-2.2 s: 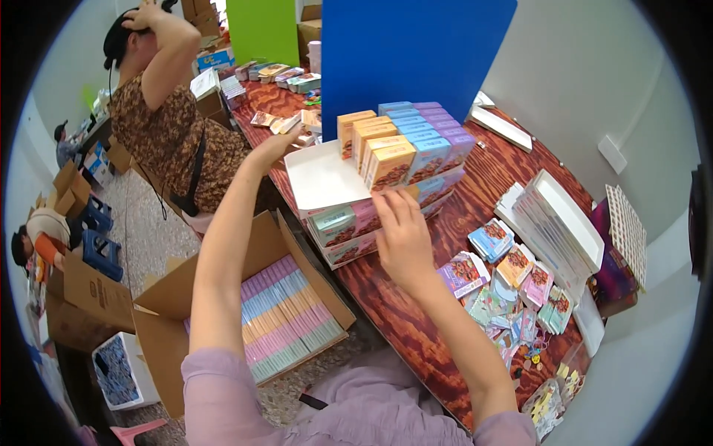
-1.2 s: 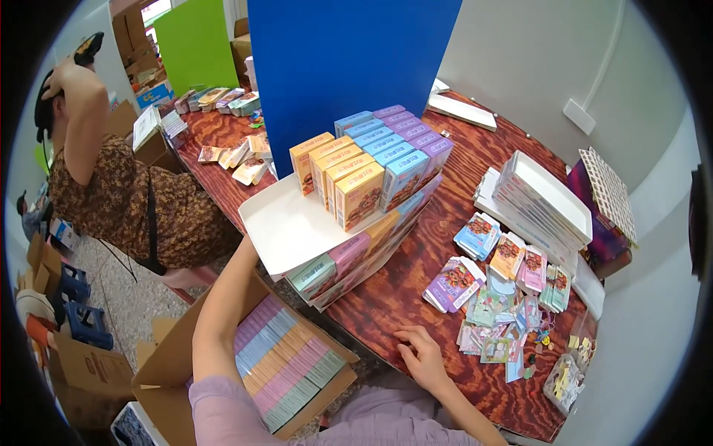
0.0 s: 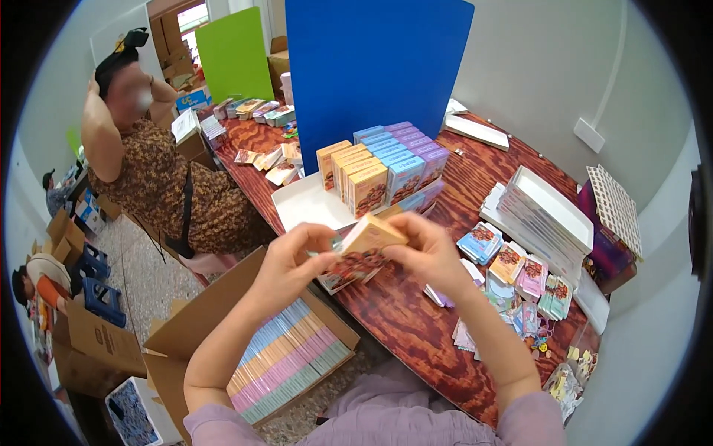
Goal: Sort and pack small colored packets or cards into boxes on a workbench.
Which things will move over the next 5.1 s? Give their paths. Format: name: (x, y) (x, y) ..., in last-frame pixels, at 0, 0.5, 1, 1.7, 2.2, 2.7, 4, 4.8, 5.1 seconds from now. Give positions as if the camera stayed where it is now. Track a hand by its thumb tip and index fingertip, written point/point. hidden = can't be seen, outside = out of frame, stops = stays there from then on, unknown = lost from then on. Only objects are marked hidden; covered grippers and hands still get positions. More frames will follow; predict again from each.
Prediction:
orange printed box: (365, 245) (371, 194) (366, 193) (374, 188) stops
row of orange boxes: (352, 175) (347, 164) (349, 157) (354, 172) (367, 159) stops
left hand: (328, 251)/(327, 233) (327, 155)/(322, 158) (348, 156)/(328, 161) (385, 140)/(358, 121) (363, 133)/(338, 114) (370, 184)/(341, 153) (529, 285)/(529, 254) (527, 288)/(521, 254) (518, 281)/(520, 249)
right hand: (385, 246)/(382, 224) (392, 189)/(381, 175) (386, 196)/(376, 168) (423, 283)/(421, 272) (457, 368)/(457, 359) (454, 378)/(455, 371) (461, 377)/(460, 371) (452, 373)/(451, 368) (452, 372)/(451, 367)

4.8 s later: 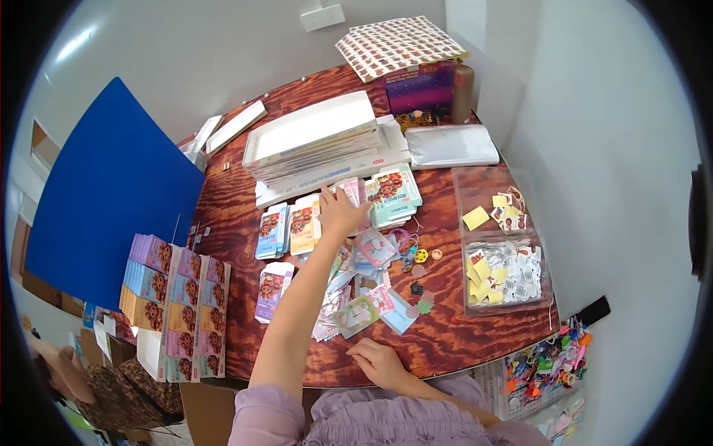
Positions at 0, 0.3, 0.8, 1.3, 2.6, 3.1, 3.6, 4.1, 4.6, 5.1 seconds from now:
bunch of flat pink cartons: (351, 194) (353, 193) (333, 186) (331, 184) (349, 189) (327, 195) (331, 235) (298, 310) (275, 345) (266, 355)
left hand: (370, 208)/(337, 187) (358, 211)/(333, 184) (341, 202)/(325, 184) (339, 199)/(322, 183) (355, 206)/(330, 179) (335, 207)/(317, 183) (335, 263)/(319, 221) (306, 334)/(286, 297) (291, 366)/(257, 334) (370, 372)/(335, 328)

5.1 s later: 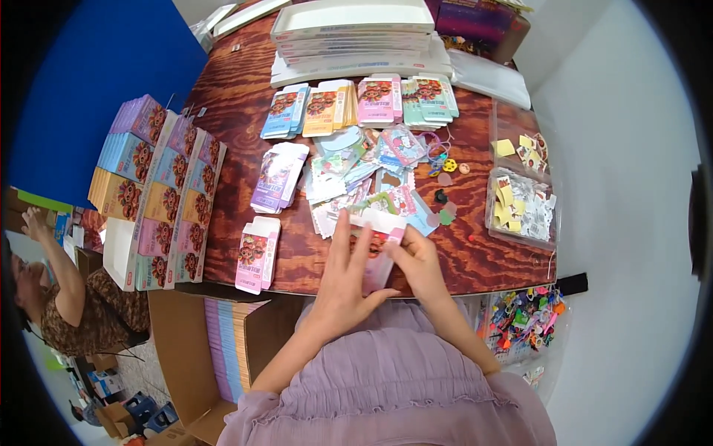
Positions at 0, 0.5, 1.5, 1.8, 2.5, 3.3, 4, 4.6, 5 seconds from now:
pink printed box: (375, 252) (382, 268) (392, 276) (396, 274) (393, 282) (387, 288) (381, 288) (351, 239) (346, 245)
green cartoon card: (377, 205) (377, 205) (377, 205) (377, 205) (377, 205) (377, 205) (377, 205) (370, 208) (400, 218)
left hand: (383, 281)/(360, 221) (378, 262)/(403, 259) (374, 260)/(394, 261) (375, 273)/(377, 237) (380, 277)/(382, 248) (372, 277)/(381, 243) (366, 268)/(374, 243) (361, 261)/(335, 223) (347, 268)/(329, 228)
right hand: (387, 248)/(382, 230) (408, 252)/(411, 236) (406, 263)/(412, 263) (404, 253)/(413, 251) (407, 265)/(407, 261) (403, 273)/(396, 258) (394, 268)/(391, 251) (379, 225)/(375, 200) (410, 207)/(411, 197)

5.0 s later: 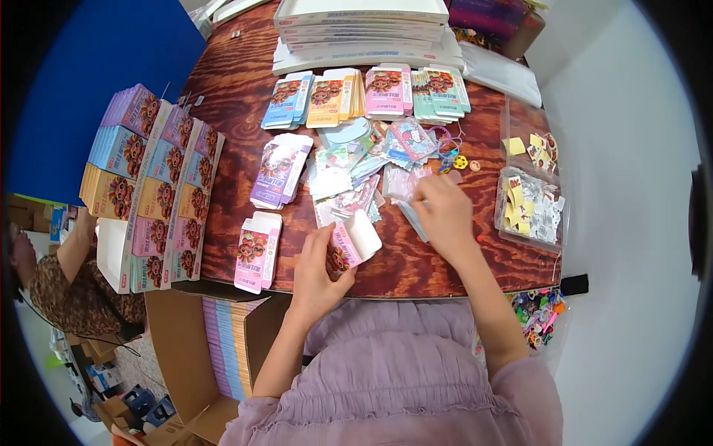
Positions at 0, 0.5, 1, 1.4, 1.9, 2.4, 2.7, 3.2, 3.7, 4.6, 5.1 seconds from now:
pink printed box: (352, 243) (372, 245) (385, 240) (378, 235) (376, 236) (393, 260) (404, 267) (403, 280) (385, 261) (391, 263) (400, 274)
green cartoon card: (410, 216) (397, 233) hidden hidden hidden hidden hidden hidden hidden hidden hidden
purple plastic trinket: (440, 139) (440, 139) (440, 139) (441, 135) (474, 153) (435, 229) (448, 235) (454, 240) (454, 240) (442, 253) (421, 269)
left hand: (352, 267)/(334, 224) (369, 268)/(353, 226) (379, 265)/(368, 218) (372, 259)/(356, 214) (373, 260)/(357, 215) (390, 295)/(395, 239) (394, 306)/(401, 249) (392, 317)/(405, 257) (377, 281)/(375, 238) (386, 287)/(381, 239) (392, 299)/(398, 251)
right hand: (419, 204)/(421, 194) (417, 225)/(428, 223) (411, 240)/(420, 241) (435, 153)/(445, 160) (465, 154)/(463, 146) (428, 223)/(425, 219) (457, 232)/(457, 221) (407, 264)/(400, 252) (410, 261)/(409, 244) (444, 250)/(450, 243) (425, 264)/(421, 254)

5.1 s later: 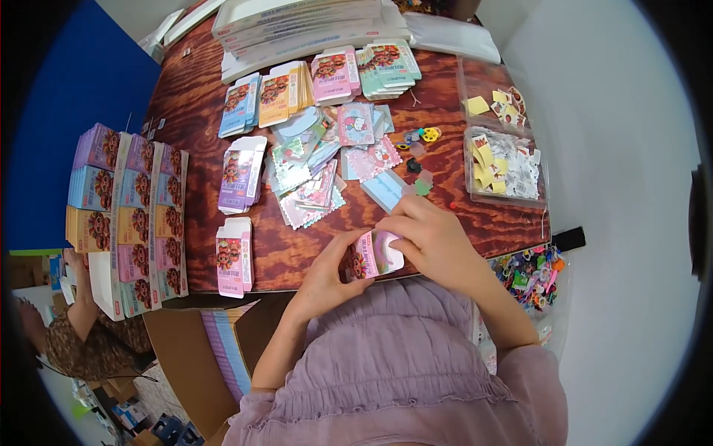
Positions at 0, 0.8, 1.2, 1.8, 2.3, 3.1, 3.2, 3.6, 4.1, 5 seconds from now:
yellow-backed sticker: hidden hidden hidden (509, 159) (527, 161) (530, 172) (533, 170) (529, 171) (523, 173) (536, 157)
right hand: (394, 242)/(387, 232) (387, 259)/(389, 240) (422, 254)/(423, 232) (505, 166)/(513, 162) (525, 163)/(528, 158) (528, 180)/(525, 171) (528, 178)/(526, 168) (526, 176)/(522, 172) (526, 178)/(523, 172) (532, 162)/(533, 157)

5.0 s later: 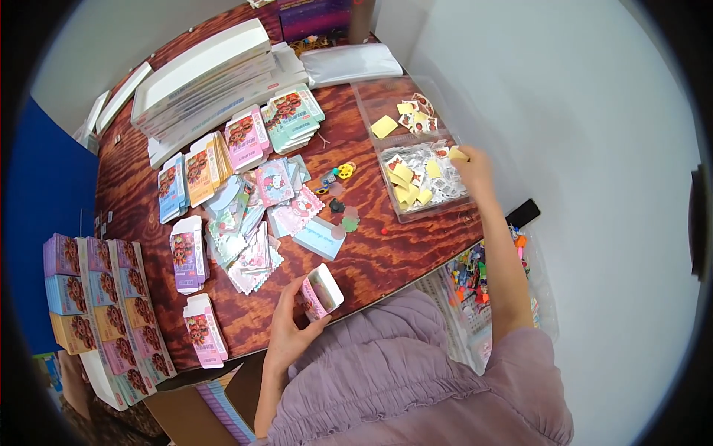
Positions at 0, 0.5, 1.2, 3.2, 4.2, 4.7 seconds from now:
pink printed box: (321, 293) (336, 278) (313, 281) (328, 294) (337, 305) (177, 321)
yellow-backed sticker: (458, 154) (364, 244) hidden hidden hidden hidden
left hand: (326, 321)/(304, 278) (337, 301)/(313, 264) (330, 293)/(299, 261) (321, 302)/(307, 273) (330, 305)/(316, 275) (197, 318)/(155, 310)
right hand: (454, 160)/(455, 154) (364, 255)/(359, 249) (317, 258)/(308, 251) (339, 271)/(333, 266) (343, 284)/(335, 279) (323, 285)/(315, 278)

